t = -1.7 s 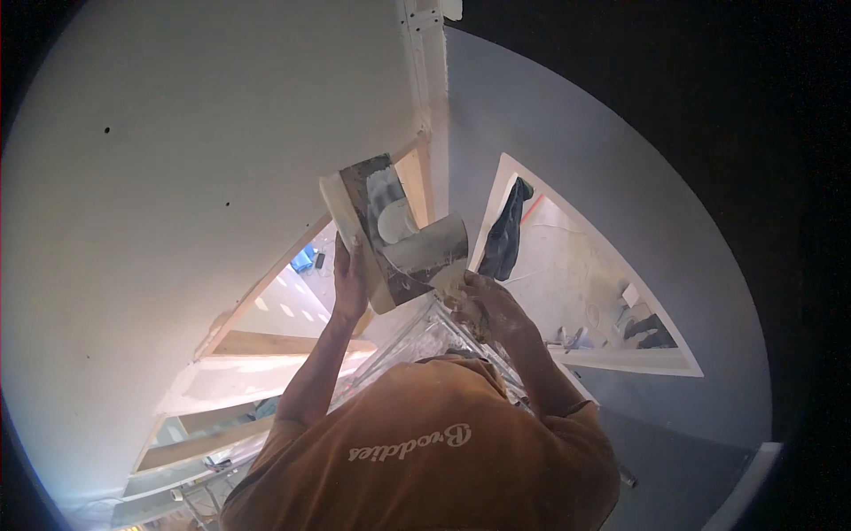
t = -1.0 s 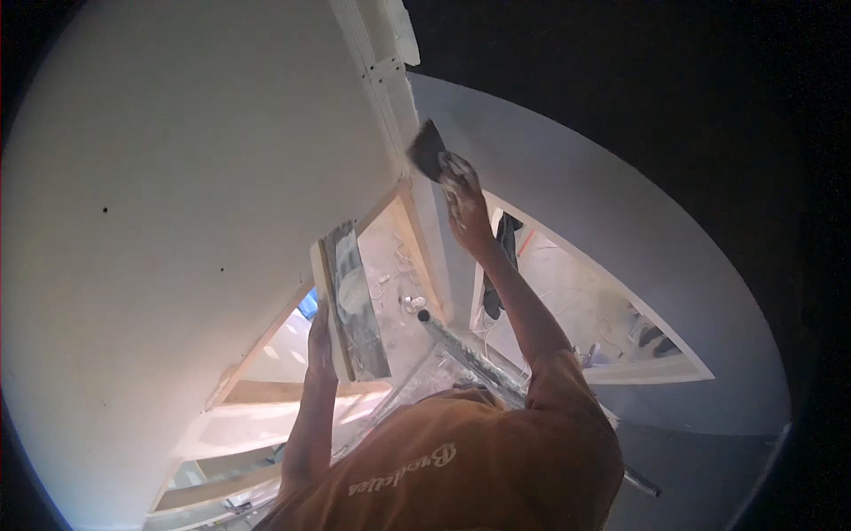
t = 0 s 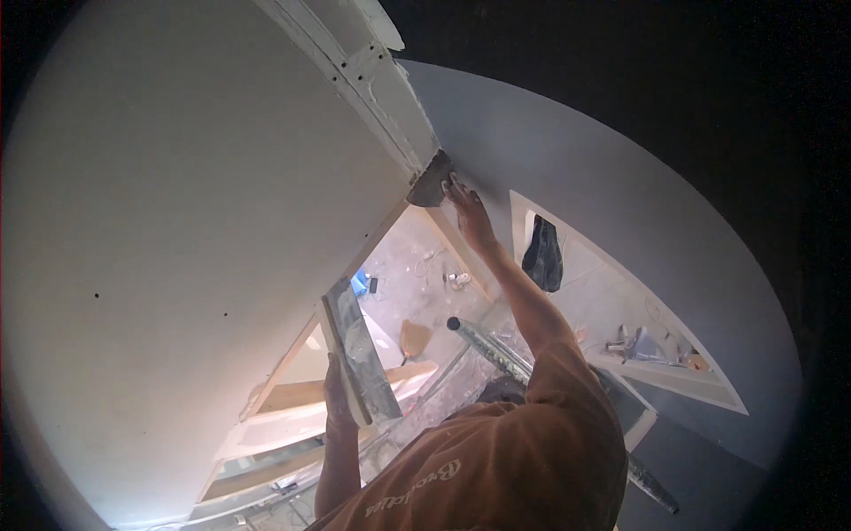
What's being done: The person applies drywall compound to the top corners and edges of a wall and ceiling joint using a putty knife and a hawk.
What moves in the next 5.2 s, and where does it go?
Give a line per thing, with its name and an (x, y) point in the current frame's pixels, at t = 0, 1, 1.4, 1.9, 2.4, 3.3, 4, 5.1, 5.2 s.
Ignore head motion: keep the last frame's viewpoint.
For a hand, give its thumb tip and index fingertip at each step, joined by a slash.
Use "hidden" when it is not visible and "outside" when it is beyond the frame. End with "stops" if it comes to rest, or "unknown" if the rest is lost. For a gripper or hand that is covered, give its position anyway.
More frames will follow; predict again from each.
wide rectangular plastering blade (hawk): (360, 352) (364, 363) (375, 343) (379, 322) (361, 303) (383, 344) (370, 322) (384, 334) (379, 327)
putty knife: (433, 183) (431, 182) (452, 202) (453, 315) (430, 345) (465, 319) (480, 334) (473, 290) (489, 240)
left hand: (329, 356)/(354, 348) (337, 367)/(355, 361) (349, 348)/(371, 339) (353, 324)/(376, 316) (343, 330)/(339, 302) (358, 347)/(379, 336) (336, 331)/(346, 310) (348, 339)/(369, 317) (345, 332)/(368, 314)
right hand: (461, 207)/(447, 183) (453, 207)/(443, 181) (476, 229)/(462, 207) (488, 333)/(469, 321) (453, 373)/(444, 363) (498, 349)/(480, 323) (501, 360)/(496, 346) (497, 316)/(483, 311) (490, 283)/(484, 270)

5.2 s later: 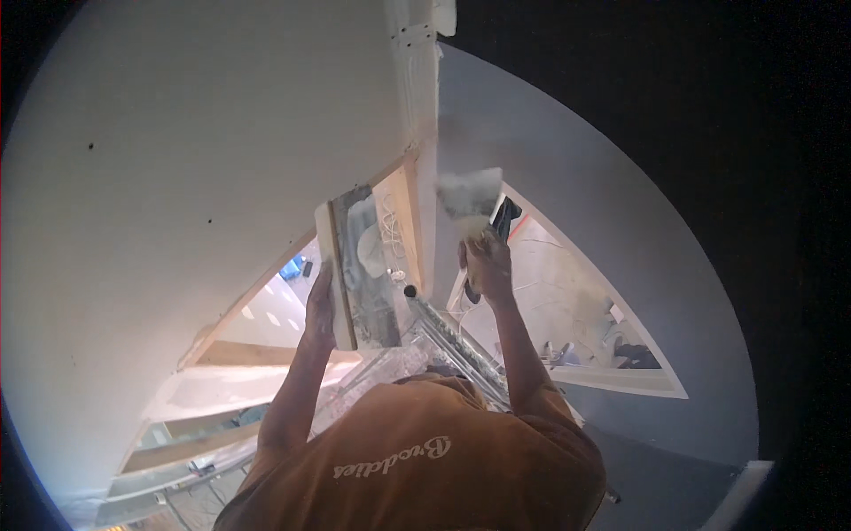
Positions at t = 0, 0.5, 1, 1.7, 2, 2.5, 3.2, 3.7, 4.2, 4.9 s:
wide rectangular plastering blade (hawk): (359, 268) (333, 306) (331, 324) (330, 333) (331, 344) (343, 326) (367, 293) (323, 358) (336, 354) (324, 381)
putty knife: (472, 206) (413, 147) (420, 197) (412, 152) (416, 191) (431, 219) (414, 295) (463, 196) (460, 229) (462, 215)
left hand: (326, 266)/(348, 255) (304, 303)/(322, 297) (306, 319)/(323, 319) (306, 328)/(323, 324) (304, 341)/(324, 340) (317, 326)/(335, 323) (337, 294)/(357, 287) (299, 361)/(316, 352) (307, 364)/(323, 352) (299, 392)/(314, 382)
right hand: (467, 243)/(461, 232) (431, 174)/(427, 150) (433, 220)/(430, 200) (423, 178)/(422, 153) (428, 212)/(424, 190) (443, 251)/(440, 228) (442, 315)/(426, 294) (457, 215)/(461, 208) (466, 245)/(468, 233) (451, 232)/(451, 230)

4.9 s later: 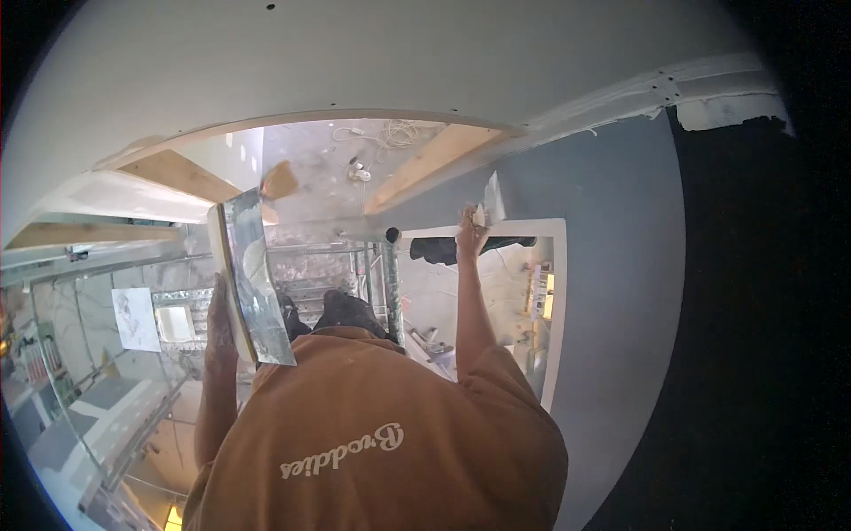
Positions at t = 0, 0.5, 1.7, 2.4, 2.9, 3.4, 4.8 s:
wide rectangular plastering blade (hawk): (250, 279) (250, 254) (263, 242) (340, 219) (295, 205) (278, 239) (282, 241)
putty knife: (489, 204) (528, 191) (497, 142) (377, 260) (466, 234) (498, 156) (495, 218)
left hand: (217, 277)/(239, 272) (215, 255)/(245, 247) (235, 233)/(261, 230) (316, 208)/(342, 209) (265, 193)/(296, 189) (247, 236)/(275, 230) (249, 233)/(274, 225)
right hand: (468, 210)/(468, 206) (506, 218)/(533, 203) (484, 177)/(501, 156) (402, 295)/(394, 268) (449, 257)/(450, 243) (482, 161)/(490, 160) (481, 238)/(488, 228)

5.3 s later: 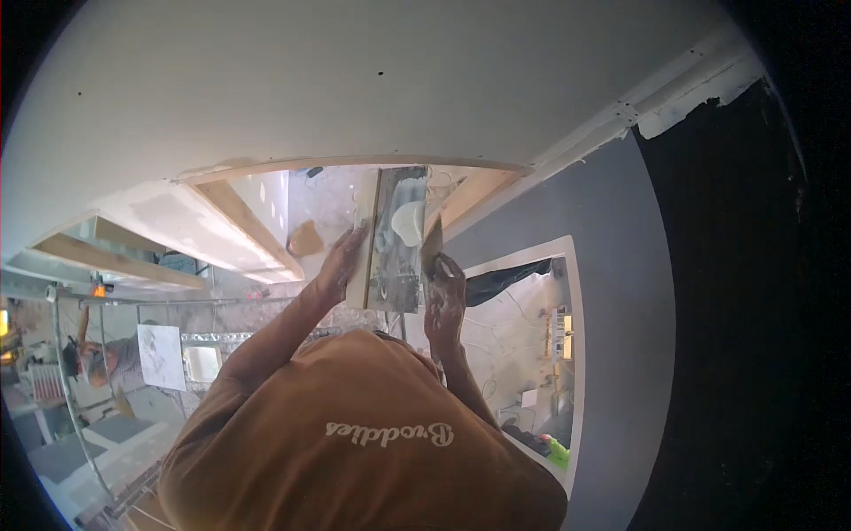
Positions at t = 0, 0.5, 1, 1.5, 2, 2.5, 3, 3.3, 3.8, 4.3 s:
wide rectangular plastering blade (hawk): (388, 239) (337, 216) (320, 230) (369, 262) (381, 232) (404, 228) (407, 239) (405, 251) (386, 264) (379, 271)
putty knife: (432, 250) (465, 252) (373, 253) (385, 251) (500, 256) (438, 278) (514, 256) (640, 154) (643, 144) (637, 160)
left hand: (361, 228)/(378, 225) (315, 230)/(312, 213) (295, 250)/(292, 227) (339, 239)/(362, 237) (358, 216)/(374, 216) (380, 214)/(392, 202) (382, 208)/(400, 209) (379, 222)/(398, 223) (358, 244)/(376, 245) (351, 249)/(372, 251)
right hand: (436, 288)/(436, 270) (492, 281)/(476, 271) (395, 284)/(390, 272) (418, 297)/(407, 268) (495, 303)/(502, 283) (454, 318)/(445, 304) (528, 299)/(515, 282) (646, 203)/(651, 167) (649, 180)/(651, 150) (639, 198)/(644, 164)

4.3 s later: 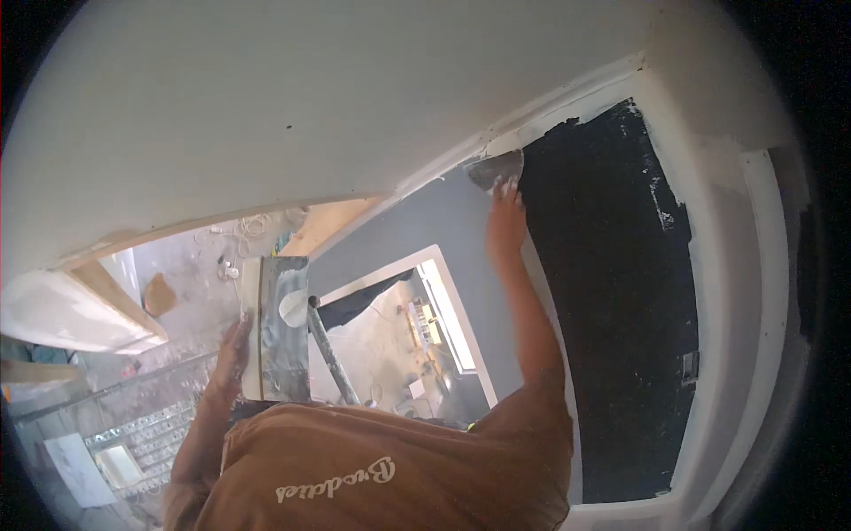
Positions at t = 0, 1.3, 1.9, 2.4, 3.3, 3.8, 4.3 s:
wide rectangular plastering blade (hawk): (277, 329) (269, 339) (256, 344) (279, 312) (289, 231) (320, 281) (269, 302)
putty knife: (497, 174) (492, 161) (492, 174) (313, 336) (347, 329) (364, 302) (637, 86)
left hand: (245, 314)/(261, 310) (240, 328)/(257, 322) (226, 341)/(243, 327) (255, 300)/(275, 291) (258, 235)/(256, 208) (290, 298)/(293, 261) (248, 303)/(245, 282)
right hand: (500, 205)/(504, 176) (494, 188)/(496, 166) (489, 206)/(493, 182) (337, 372)/(324, 347) (373, 368)/(354, 346) (379, 348)/(367, 326) (607, 108)/(631, 100)

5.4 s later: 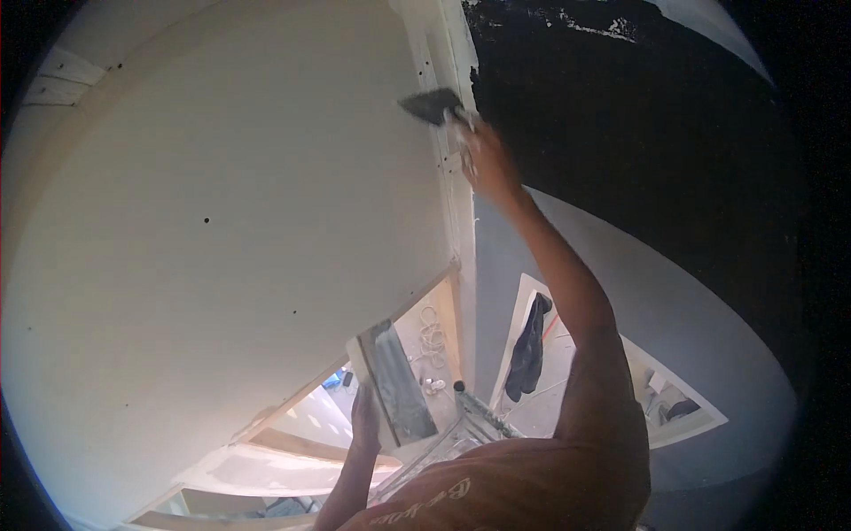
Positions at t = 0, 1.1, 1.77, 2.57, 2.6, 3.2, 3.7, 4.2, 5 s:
wide rectangular plastering blade (hawk): (392, 385) (405, 333) (366, 410) (384, 399) (386, 397) (351, 322) (376, 325) (373, 396) (367, 407)
putty knife: (439, 109) (437, 358) outside (443, 126) (446, 136) (494, 290) (449, 312) outside outside
left hand: (364, 385)/(380, 374) (385, 365)/(378, 342) (352, 412)/(347, 406) (365, 402)/(364, 391) (367, 399)/(366, 387) (327, 335)/(334, 321) (364, 348)/(352, 327) (362, 401)/(356, 387) (356, 415)/(348, 404)
right hand: (467, 147)/(453, 114) (469, 375)/(455, 371) (428, 33)/outside (467, 162)/(455, 126) (475, 178)/(461, 142) (513, 334)/(503, 316) (484, 329)/(468, 321) (433, 34)/(427, 5) (421, 23)/outside

